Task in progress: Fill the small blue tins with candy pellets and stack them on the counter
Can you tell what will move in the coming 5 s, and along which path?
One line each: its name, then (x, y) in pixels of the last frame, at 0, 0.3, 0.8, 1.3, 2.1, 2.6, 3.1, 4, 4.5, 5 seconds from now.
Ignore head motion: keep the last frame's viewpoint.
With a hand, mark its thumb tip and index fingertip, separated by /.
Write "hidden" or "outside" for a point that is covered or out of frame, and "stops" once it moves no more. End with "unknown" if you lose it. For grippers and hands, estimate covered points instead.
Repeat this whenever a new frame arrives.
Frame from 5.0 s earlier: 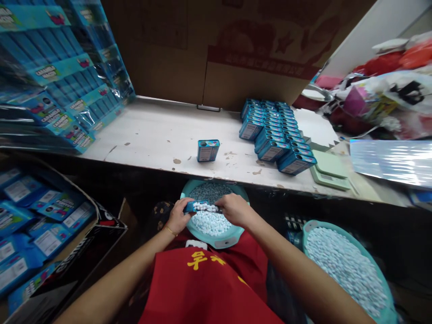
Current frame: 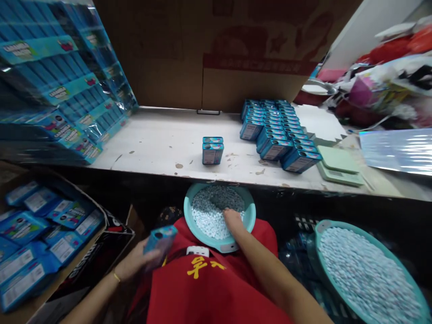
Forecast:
small blue tin: (159, 244) (176, 221) (194, 202) (203, 207) (192, 203) (196, 202) (204, 206) (189, 203) (198, 205) (200, 208)
narrow metal scoop: (219, 206) (218, 222) (227, 204) (215, 204) (216, 221) (226, 208) (214, 201) (220, 224) (224, 209) (210, 205)
left hand: (161, 249)/(168, 235) (172, 218)/(174, 211) (194, 209)/(193, 198) (203, 213)/(208, 201) (191, 210)/(189, 199) (195, 209)/(195, 198) (200, 212)/(205, 200) (189, 210)/(187, 199) (195, 212)/(196, 199) (197, 215)/(201, 202)
right hand: (224, 216)/(222, 218) (224, 226)/(216, 224) (242, 212)/(229, 208) (227, 200)/(220, 199) (221, 224)/(216, 224) (239, 217)/(229, 214) (221, 202)/(219, 200) (226, 227)/(218, 227) (236, 215)/(225, 214) (221, 205)/(219, 205)

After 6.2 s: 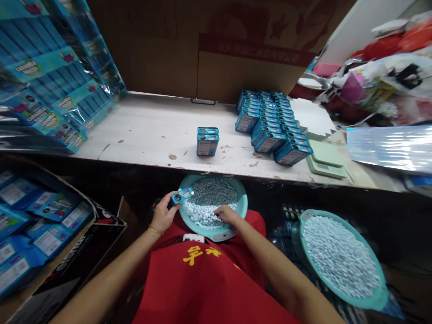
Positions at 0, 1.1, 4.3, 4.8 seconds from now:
small blue tin: (181, 197) (195, 202) hidden hidden
narrow metal scoop: hidden (206, 201) (216, 202) (247, 222)
left hand: (179, 203)/(178, 193) (191, 207)/(198, 194) (190, 206)/(188, 203) (186, 215)/(188, 208)

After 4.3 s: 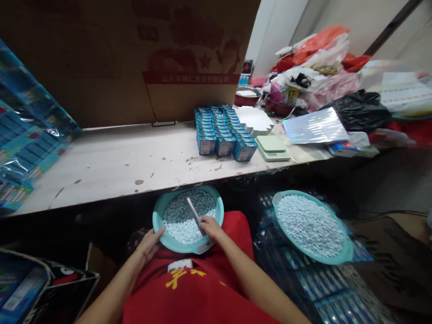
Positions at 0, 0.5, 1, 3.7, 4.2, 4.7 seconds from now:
narrow metal scoop: (194, 214) (224, 224) (308, 280) hidden (333, 209) (246, 200)
teal basket of candy pellets: (188, 219) (187, 220) (226, 241) hidden (77, 167) (77, 167)
teal basket of candy pellets: (311, 226) (311, 226) (311, 226) (319, 217) (287, 217) (206, 220)
left hand: (168, 227)/(168, 224) (167, 238)/(169, 230) (195, 253)/(203, 240) (292, 194)/(290, 193) (249, 199)/(250, 196) (173, 210)/(171, 208)
right hand: (202, 225)/(200, 226) (218, 234)/(218, 238) (288, 285)/(284, 279) unknown

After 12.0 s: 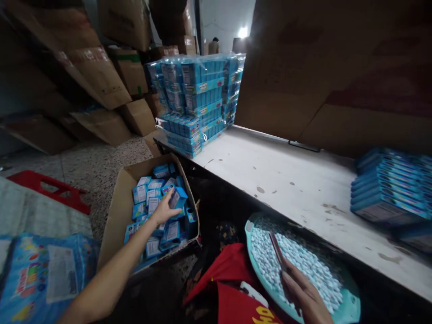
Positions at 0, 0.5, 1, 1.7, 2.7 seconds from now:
small blue tin: (178, 199) (255, 240) (274, 267) (287, 246) (287, 239)
narrow metal scoop: (240, 235) (299, 262) (289, 263) (317, 274) (328, 255)
left hand: (182, 211)/(176, 188) (246, 227)/(257, 231) (275, 281)/(274, 258) (291, 241)/(287, 236) (294, 249)/(296, 235)

